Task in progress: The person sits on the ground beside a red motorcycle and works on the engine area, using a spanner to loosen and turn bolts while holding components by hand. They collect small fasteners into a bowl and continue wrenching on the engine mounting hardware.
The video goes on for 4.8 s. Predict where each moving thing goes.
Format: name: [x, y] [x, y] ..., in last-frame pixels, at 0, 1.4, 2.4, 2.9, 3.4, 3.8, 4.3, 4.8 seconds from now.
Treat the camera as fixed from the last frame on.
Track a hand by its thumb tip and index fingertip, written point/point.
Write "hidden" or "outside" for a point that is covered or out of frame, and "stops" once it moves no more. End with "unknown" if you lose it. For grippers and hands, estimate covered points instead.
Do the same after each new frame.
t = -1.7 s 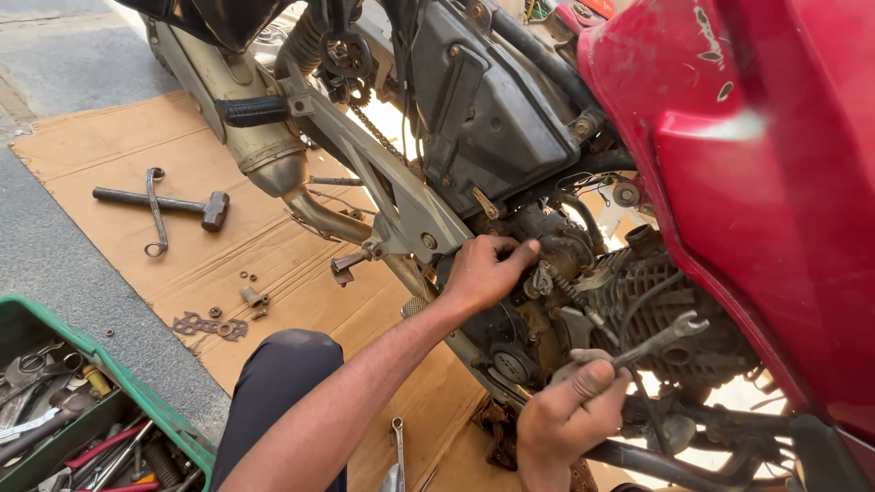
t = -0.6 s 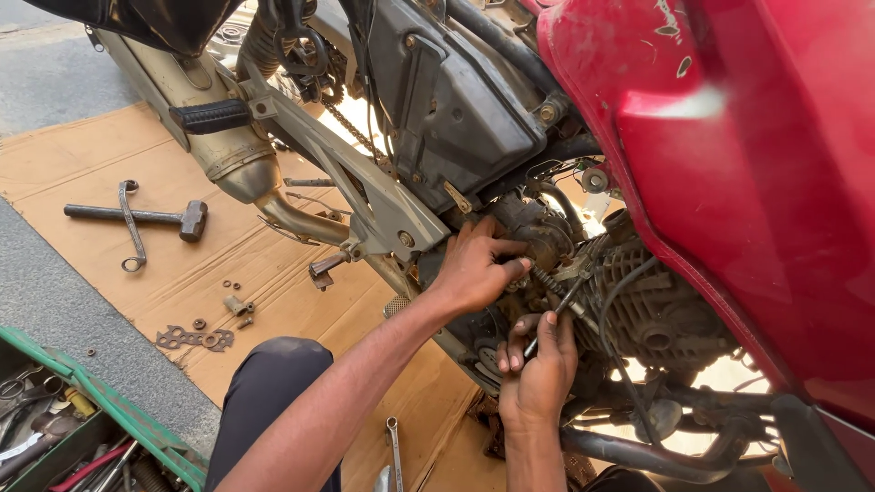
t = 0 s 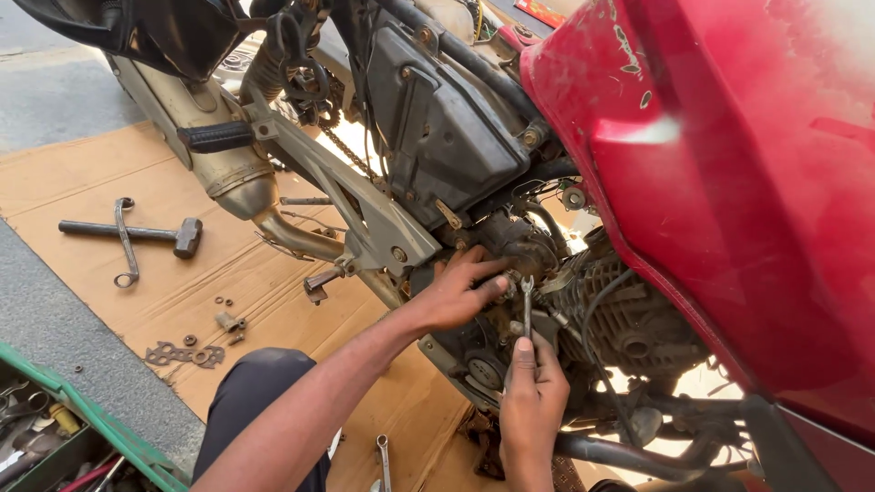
small steel open-ended spanner: [528, 328] [533, 330] [521, 315] [515, 313] [572, 334] [583, 359] [486, 338] [534, 333]
left hand: [504, 284]/[507, 263] [506, 284]/[507, 265] [500, 274]/[502, 266] [502, 270]/[502, 265] [494, 268]/[497, 267] [497, 267]/[497, 266] [486, 256]/[494, 262] [482, 247]/[487, 264]
right hand: [524, 341]/[510, 332] [521, 328]/[510, 323] [510, 296]/[498, 312] [510, 297]/[491, 312] [551, 330]/[550, 336] [550, 349]/[530, 364] [477, 349]/[472, 379] [526, 346]/[501, 376]

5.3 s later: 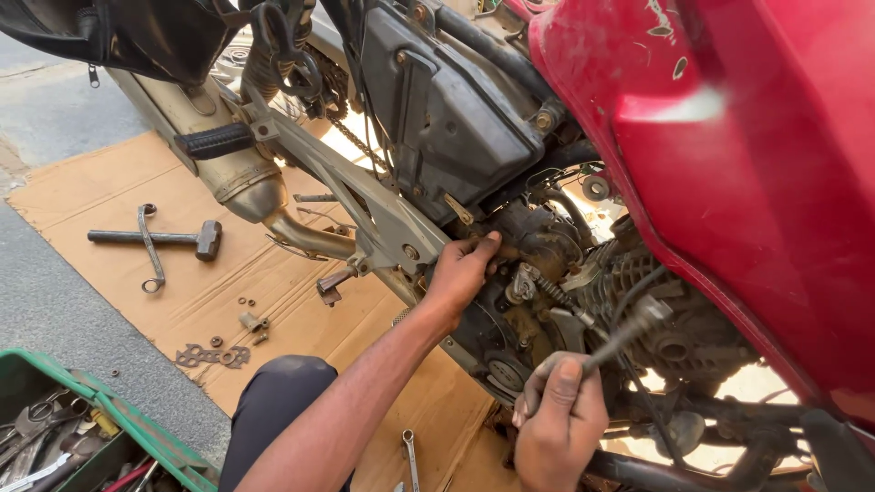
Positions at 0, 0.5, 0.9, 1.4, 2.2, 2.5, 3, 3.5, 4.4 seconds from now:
small steel open-ended spanner: [602, 355] [490, 340] [497, 359] [508, 346] [514, 350] [528, 354] [518, 349] stops
left hand: [496, 234]/[505, 261] [502, 231]/[506, 258] [527, 273]/[503, 275] [521, 271]/[514, 270] stops
right hand: [571, 361]/[541, 375] [484, 358]/[485, 393] [490, 366]/[491, 393] [501, 359]/[497, 387] [526, 353]/[508, 392] [537, 358]/[510, 388] [528, 353]/[507, 387] stops

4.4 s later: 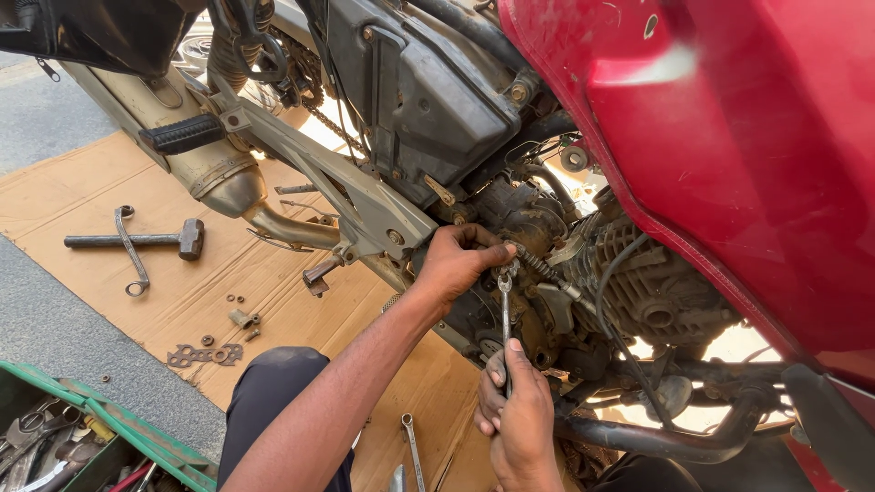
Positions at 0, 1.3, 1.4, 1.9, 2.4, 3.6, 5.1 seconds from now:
small steel open-ended spanner: [506, 335] [515, 312] [506, 306] [502, 317] [501, 320] [550, 316] [514, 333]
left hand: [513, 250]/[501, 254] [511, 252]/[500, 256] [510, 251]/[500, 255] [506, 251]/[498, 256] [502, 249]/[499, 256] [501, 251]/[500, 253] [503, 284]/[504, 237]
right hand: [519, 341]/[498, 377] [517, 304]/[490, 329] [509, 300]/[486, 328] [512, 293]/[488, 314] [513, 294]/[491, 317] [536, 324]/[544, 318] [507, 345]/[491, 335]

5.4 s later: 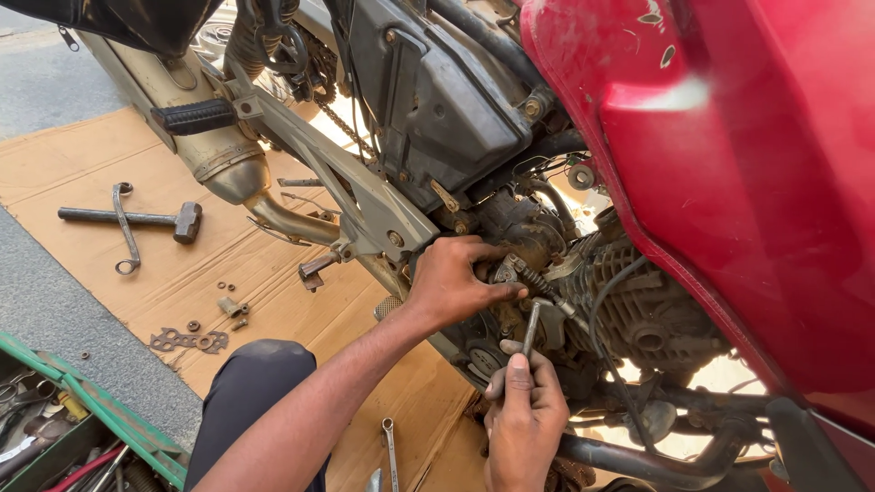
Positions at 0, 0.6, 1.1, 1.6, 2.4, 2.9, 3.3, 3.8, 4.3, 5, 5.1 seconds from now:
left hand: [522, 296]/[505, 253] [521, 295]/[495, 265] [508, 292]/[498, 264] [515, 304]/[502, 266] [498, 300]/[487, 289] [494, 282]/[499, 262] [503, 303]/[502, 268] [501, 306]/[497, 257] [499, 308]/[497, 266] [508, 278]/[500, 265] [508, 276]/[501, 266]
right hand: [518, 357]/[504, 348] [518, 362]/[501, 354] [516, 361]/[498, 355] [517, 360]/[502, 352] [521, 354]/[504, 346] [519, 347]/[492, 343] [519, 351]/[514, 339] [525, 350]/[525, 347] [542, 359]/[539, 344] [510, 359]/[523, 341] [509, 359]/[509, 339]

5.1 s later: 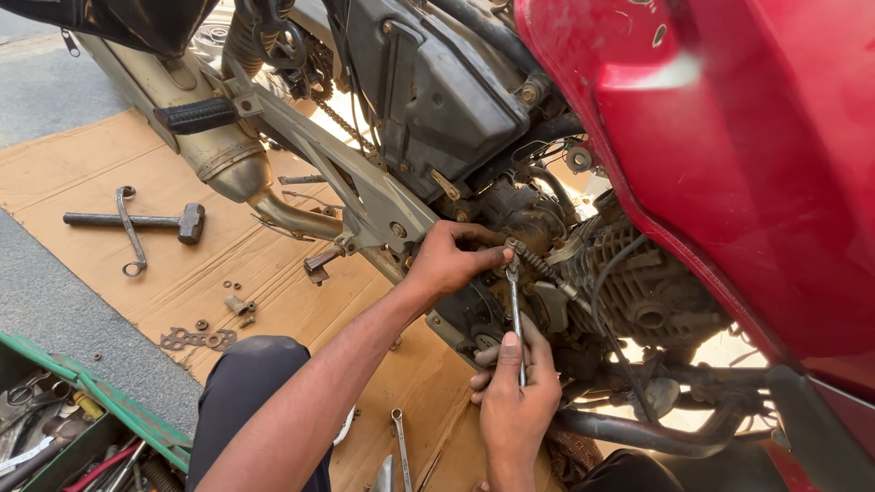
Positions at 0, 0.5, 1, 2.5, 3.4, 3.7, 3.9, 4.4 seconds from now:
small steel open-ended spanner: [517, 321] [513, 312] [507, 318] [541, 317] [524, 312] [516, 321] [586, 350] [533, 335]
left hand: [508, 256]/[501, 248] [506, 249]/[500, 247] [506, 246]/[500, 249] [443, 244]/[451, 234] [459, 253]/[461, 239] [457, 245]/[458, 237] [458, 248]/[460, 239] [496, 261]/[491, 245]
right hand: [510, 335]/[511, 317] [511, 336]/[526, 320] [501, 336]/[511, 317] [524, 332]/[506, 339] [509, 321]/[500, 345] [505, 333]/[494, 355] [561, 358]/[531, 362] [518, 337]/[491, 359]

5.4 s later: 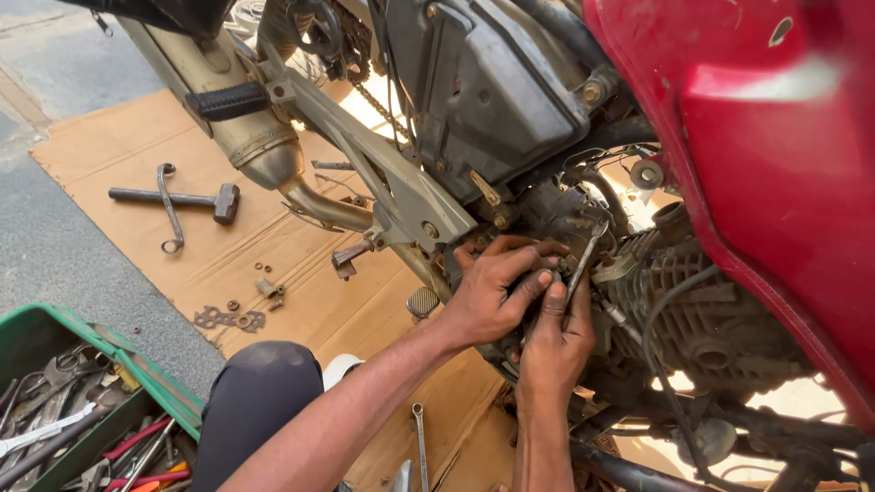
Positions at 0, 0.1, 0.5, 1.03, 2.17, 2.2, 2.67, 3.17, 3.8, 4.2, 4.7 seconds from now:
left hand: [549, 278]/[554, 265] [549, 277]/[556, 262] [540, 290]/[548, 274] [473, 313]/[495, 296] [473, 333]/[467, 330] [472, 336]/[468, 330] [480, 319]/[471, 322] [479, 322]/[478, 312] [494, 320]/[493, 314] [452, 304]/[446, 315] [479, 292]/[470, 304]
right hand: [559, 281]/[566, 257] [558, 281]/[563, 258] [549, 294]/[555, 276] [425, 382]/[425, 370] [410, 398]/[415, 380] [410, 398]/[415, 380] [416, 399]/[421, 381] [453, 421]/[457, 401] [476, 435]/[479, 416] [491, 434]/[496, 415] [481, 433]/[484, 416]

